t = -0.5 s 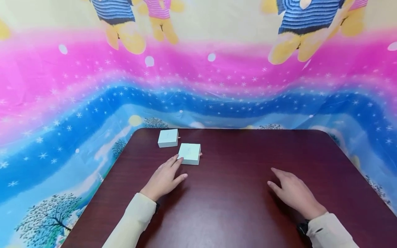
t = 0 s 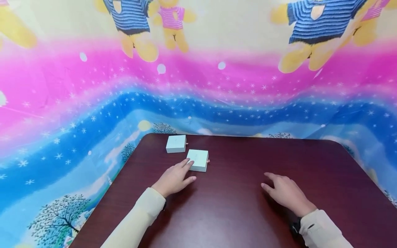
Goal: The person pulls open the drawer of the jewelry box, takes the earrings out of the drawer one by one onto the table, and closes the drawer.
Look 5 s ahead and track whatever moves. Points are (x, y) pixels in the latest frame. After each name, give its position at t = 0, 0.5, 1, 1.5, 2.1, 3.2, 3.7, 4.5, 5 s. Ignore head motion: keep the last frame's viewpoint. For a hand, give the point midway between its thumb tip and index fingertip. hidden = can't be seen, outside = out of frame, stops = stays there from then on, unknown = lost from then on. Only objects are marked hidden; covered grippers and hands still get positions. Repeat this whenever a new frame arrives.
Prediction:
left hand: (195, 170) (195, 162) (195, 159) (194, 157) (192, 153) (193, 150) (194, 150) stops
right hand: (264, 179) (251, 174) (240, 171) (232, 168) (225, 166) (210, 163) (206, 163) stops

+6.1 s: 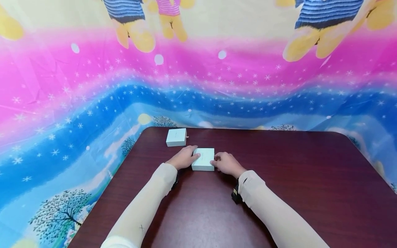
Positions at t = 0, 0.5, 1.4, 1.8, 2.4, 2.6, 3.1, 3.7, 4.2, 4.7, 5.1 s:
pale mint jewelry box with sliding drawer: (203, 158) (205, 160) (210, 164) (212, 164) (215, 166) (216, 167) (219, 169) (223, 171) (228, 173) (233, 176) (237, 179)
right hand: (213, 161) (215, 163) (221, 166) (223, 167) (227, 168) (228, 169) (231, 171) (235, 173) (241, 176) (245, 179) (250, 182)

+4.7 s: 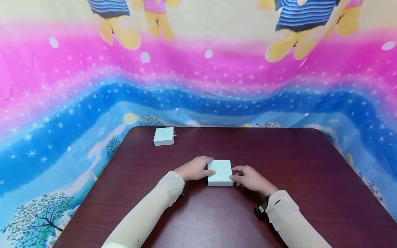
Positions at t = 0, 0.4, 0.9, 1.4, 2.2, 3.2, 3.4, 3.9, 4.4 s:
pale mint jewelry box with sliding drawer: (220, 172) (224, 175) (229, 177) (234, 180) (241, 184) (249, 189) (250, 190) (255, 193) (259, 195)
left hand: (217, 166) (220, 168) (224, 171) (229, 174) (235, 178) (243, 183) (245, 184) (249, 186) (253, 188)
right hand: (232, 175) (236, 177) (242, 179) (246, 183) (253, 186) (262, 191) (264, 192) (268, 194) (272, 196)

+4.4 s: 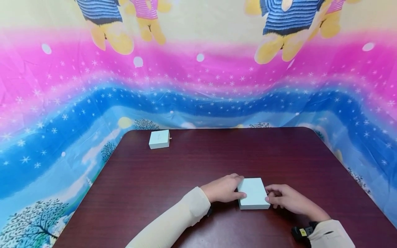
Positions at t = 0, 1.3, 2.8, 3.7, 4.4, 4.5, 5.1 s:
left hand: (247, 187) (253, 191) (251, 195) stops
right hand: (266, 194) (273, 194) (273, 195) (274, 195) (277, 195) stops

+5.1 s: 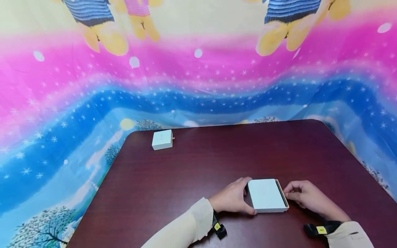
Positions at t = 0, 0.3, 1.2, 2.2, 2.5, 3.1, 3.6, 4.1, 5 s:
right hand: (287, 196) (286, 196) (288, 195) (290, 196) (291, 196) (293, 196) (295, 196) (297, 196) (300, 196)

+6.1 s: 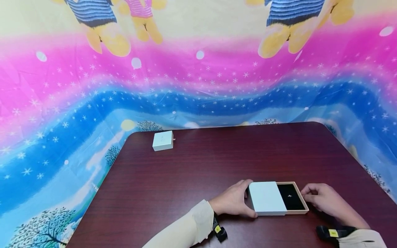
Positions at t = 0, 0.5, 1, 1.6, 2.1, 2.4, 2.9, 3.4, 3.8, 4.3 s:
right hand: (304, 198) (306, 198) (307, 198) (307, 197) (307, 193) (306, 191) (300, 188) (295, 191) (293, 192) (292, 194)

